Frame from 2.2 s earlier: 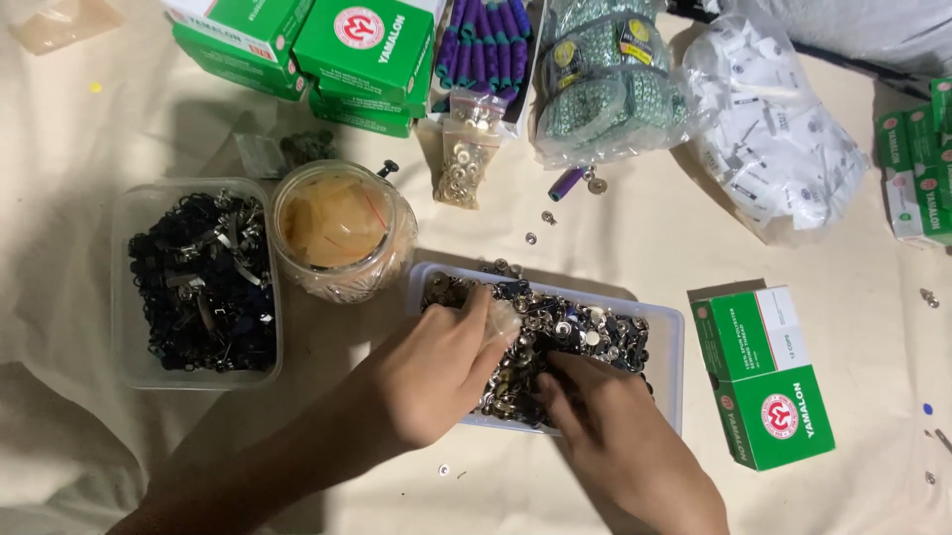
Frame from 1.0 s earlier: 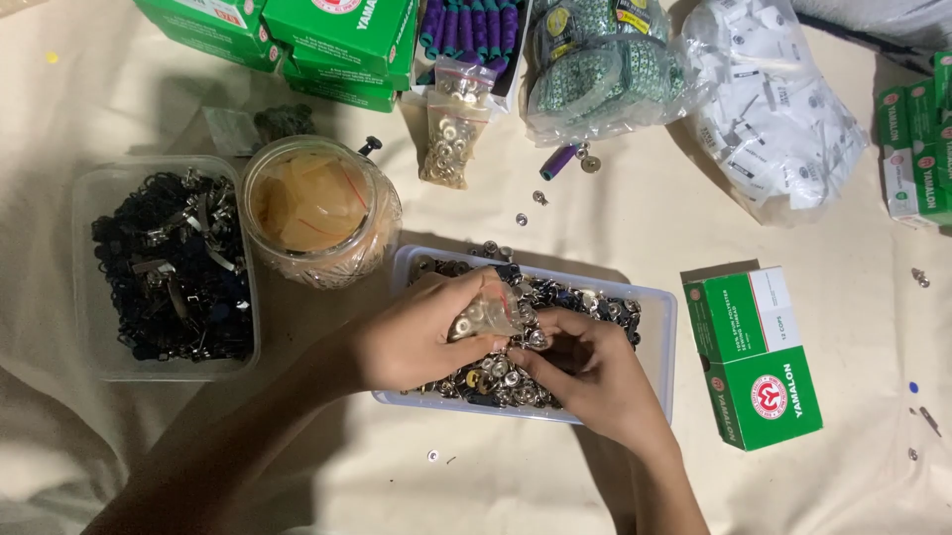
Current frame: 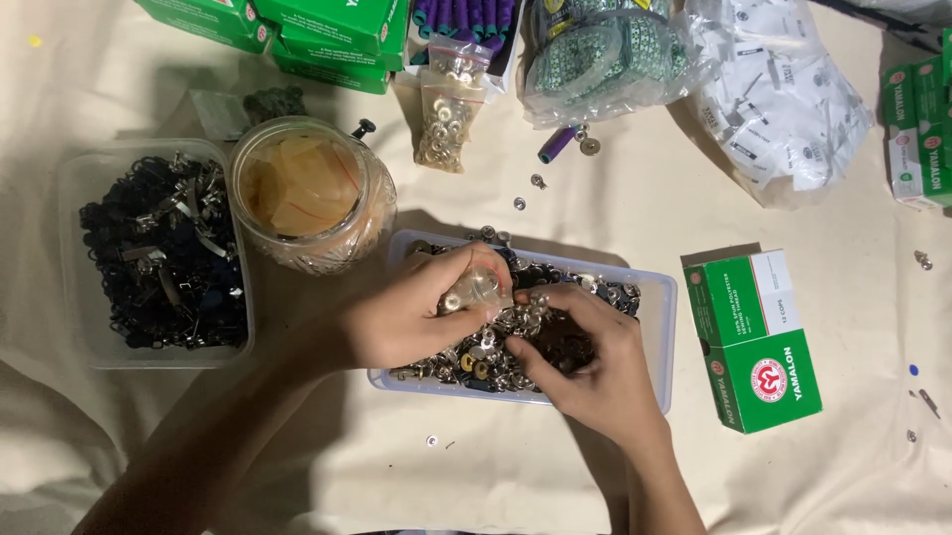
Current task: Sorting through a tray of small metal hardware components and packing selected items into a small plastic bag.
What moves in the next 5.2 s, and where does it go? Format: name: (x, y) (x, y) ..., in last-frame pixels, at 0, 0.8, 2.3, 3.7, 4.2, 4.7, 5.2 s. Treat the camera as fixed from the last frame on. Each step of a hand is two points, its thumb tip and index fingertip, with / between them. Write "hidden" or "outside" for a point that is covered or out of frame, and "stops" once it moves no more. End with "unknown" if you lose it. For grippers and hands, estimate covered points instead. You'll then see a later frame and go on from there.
small clear zip bag of metal snaps: (473, 294) (489, 317) (484, 299) (477, 289) (482, 288) (486, 278) (491, 279)
left hand: (493, 306)/(503, 293) (511, 335)/(518, 306) (520, 319)/(508, 304) (504, 303)/(519, 268) (507, 299)/(526, 261) (505, 288)/(520, 249) (511, 294)/(523, 238)
right hand: (511, 341)/(527, 305) (532, 323)/(535, 330) (557, 322)/(558, 323) (545, 352)/(544, 345) (587, 311)/(577, 302) (557, 333)/(561, 311) (552, 355)/(549, 335)

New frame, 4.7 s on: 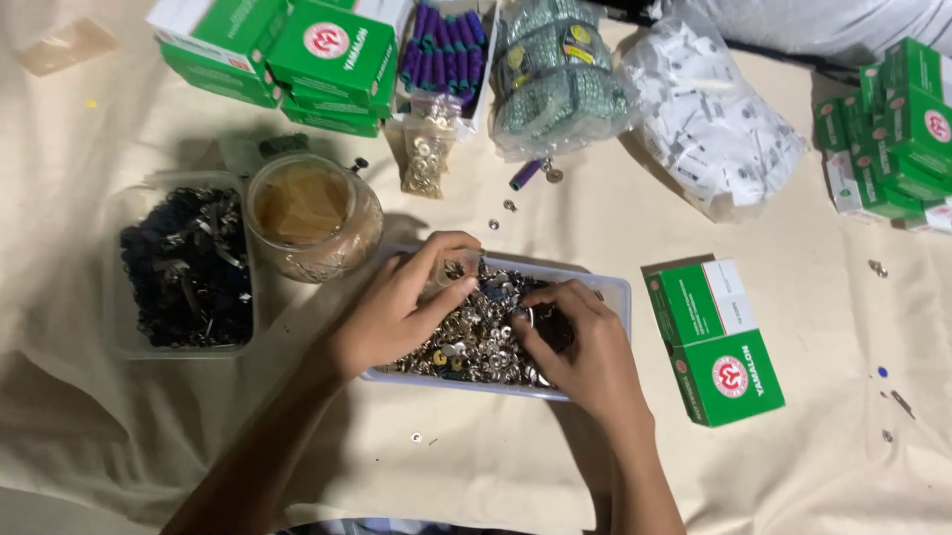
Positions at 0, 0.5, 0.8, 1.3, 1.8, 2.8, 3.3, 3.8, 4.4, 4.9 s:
small clear zip bag of metal snaps: (452, 272) (456, 273) (454, 284) (490, 309) (493, 318) (468, 272) (481, 313) (483, 312) (493, 333) (492, 336)
left hand: (467, 279)/(481, 248) (473, 284)/(483, 239) (484, 295)/(491, 260) (516, 324)/(520, 295) (518, 330)/(516, 303) (496, 276)/(488, 259) (514, 330)/(515, 301) (514, 335)/(517, 307) (520, 342)/(517, 323) (519, 344)/(513, 327)
right hand: (520, 324)/(523, 305) (515, 343)/(512, 325) (520, 331)/(521, 323) (543, 317)/(552, 312) (543, 318)/(546, 320) (525, 322)/(526, 316) (523, 338)/(530, 330) (525, 345)/(529, 317) (520, 352)/(527, 323) (521, 353)/(529, 328)

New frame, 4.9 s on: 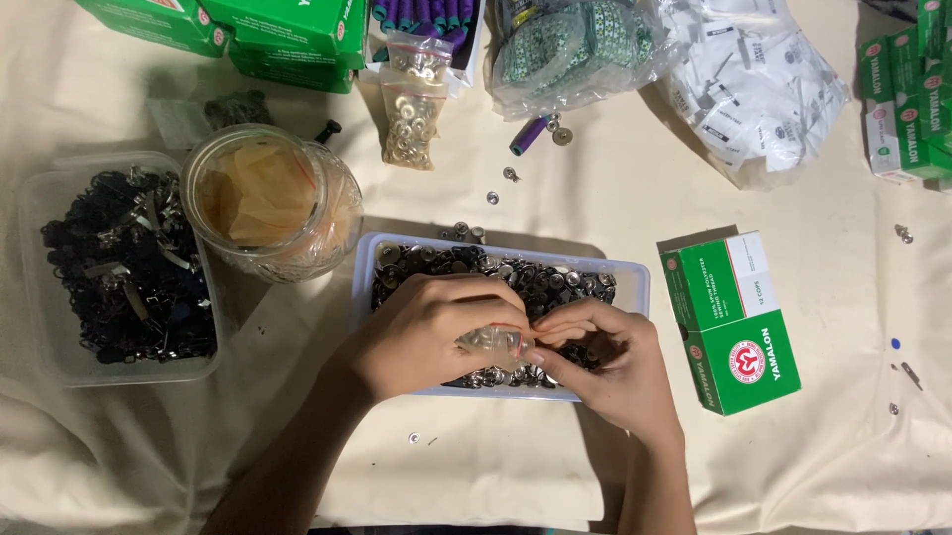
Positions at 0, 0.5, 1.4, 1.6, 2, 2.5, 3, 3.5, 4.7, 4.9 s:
small clear zip bag of metal snaps: (495, 343) (498, 351) (494, 352) (491, 346) (495, 349) (477, 300) (475, 291) (464, 296) (502, 327) (503, 310)
left hand: (528, 356)/(521, 338) (519, 354)/(527, 337) (528, 359)/(523, 341) (530, 351)/(527, 337) (530, 354)/(528, 337) (519, 330)/(506, 305) (505, 297)/(507, 288) (498, 297)/(496, 292) (533, 353)/(533, 305) (524, 336)/(529, 290)
right hand: (528, 358)/(537, 329) (533, 356)/(548, 328) (532, 359)/(544, 327) (542, 333)/(550, 318) (534, 345)/(542, 347) (566, 321)/(555, 316) (512, 358)/(512, 346) (536, 335)/(528, 330) (552, 338)/(549, 332) (575, 329)/(568, 321)

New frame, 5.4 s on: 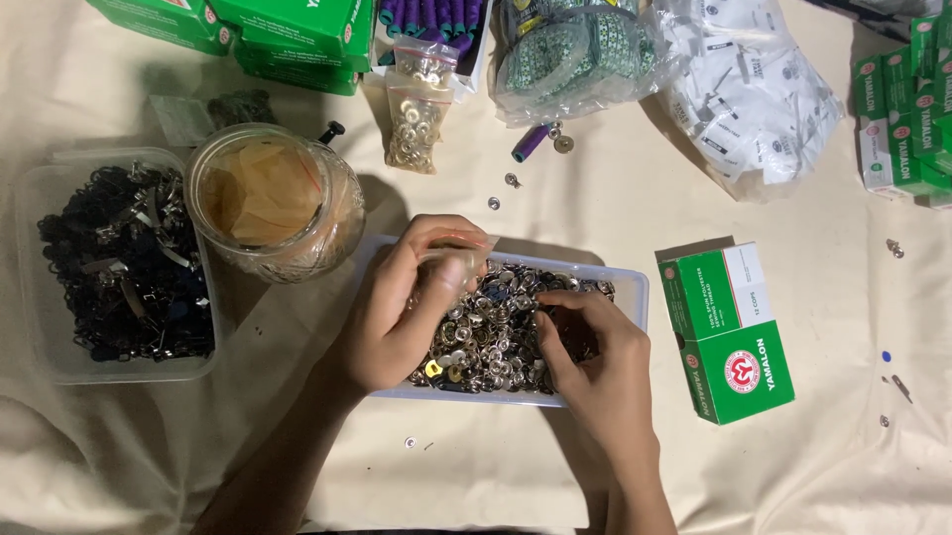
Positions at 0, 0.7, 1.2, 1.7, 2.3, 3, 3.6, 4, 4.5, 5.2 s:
small clear zip bag of metal snaps: (451, 267) (452, 273) (450, 266) (473, 287) (491, 305) (472, 265) (472, 265) (485, 248) (460, 266) (415, 244)
left hand: (459, 264)/(482, 242) (476, 264)/(492, 269) (480, 260)/(477, 255) (501, 285)/(497, 278) (524, 319)/(522, 291) (490, 298)/(507, 241) (526, 296)/(500, 231) (517, 272)/(470, 215) (483, 275)/(485, 236) (414, 258)/(440, 186)
right hand: (542, 318)/(538, 304) (536, 318)/(534, 292) (538, 316)/(534, 304) (524, 332)/(518, 315) (521, 339)/(522, 302) (528, 306)/(523, 306) (535, 302)/(529, 300) (521, 312)/(521, 286) (513, 305)/(516, 290) (534, 304)/(525, 291)

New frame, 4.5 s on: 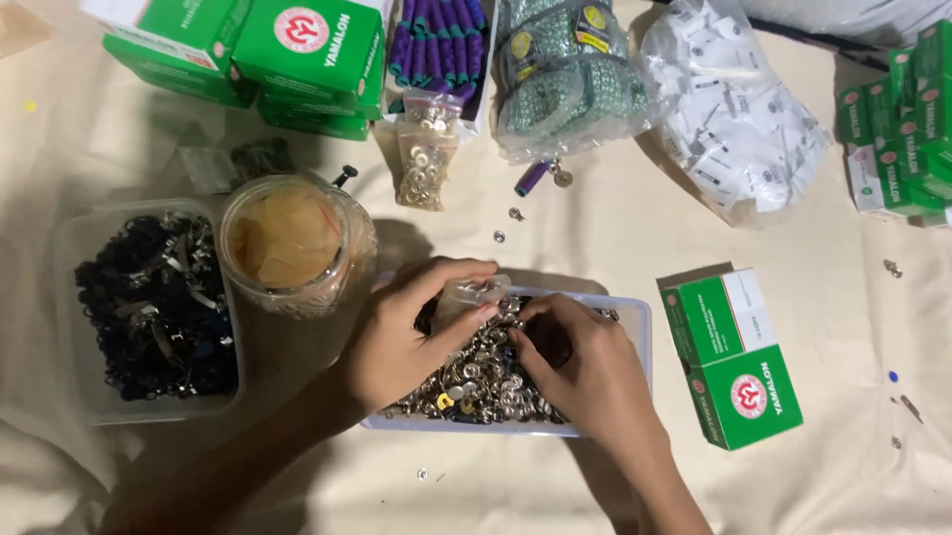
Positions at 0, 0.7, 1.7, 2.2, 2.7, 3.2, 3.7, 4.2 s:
small clear zip bag of metal snaps: (467, 299) (424, 279) (420, 322) (419, 312) (424, 307) (443, 322) (449, 332) (452, 341)
left hand: (489, 306)/(490, 270) (424, 294)/(447, 225) (463, 329)/(468, 321) (444, 313)/(473, 298) (439, 304)/(470, 297) (477, 341)/(483, 310) (482, 349)/(486, 324) (485, 357)/(481, 334)
right hand: (518, 333)/(521, 319) (538, 332)/(529, 319) (484, 373)/(482, 352) (498, 355)/(496, 349) (510, 347)/(507, 339) (526, 333)/(517, 329) (520, 344)/(513, 343) (516, 348)/(514, 350)

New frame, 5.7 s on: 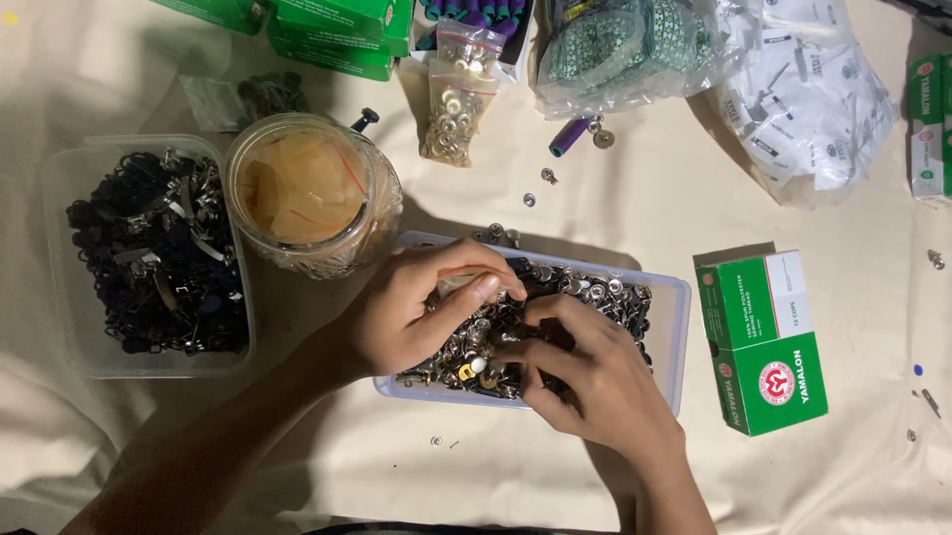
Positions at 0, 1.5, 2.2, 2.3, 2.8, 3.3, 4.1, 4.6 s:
small clear zip bag of metal snaps: (463, 284) (466, 269) (477, 282) (479, 283) (482, 306) (483, 315) (486, 314) (492, 320)
left hand: (491, 284)/(514, 284) (485, 274)/(503, 259) (499, 292)/(512, 270) (499, 292)/(512, 271) (511, 318)/(519, 293) (515, 334)/(517, 300) (516, 332)/(520, 302) (515, 339)/(527, 311)
right hand: (525, 358)/(498, 353) (529, 335)/(522, 323) (593, 310)/(576, 296) (583, 315)/(568, 303) (514, 354)/(524, 319) (526, 340)/(523, 318) (527, 353)/(528, 316) (572, 338)/(569, 328)

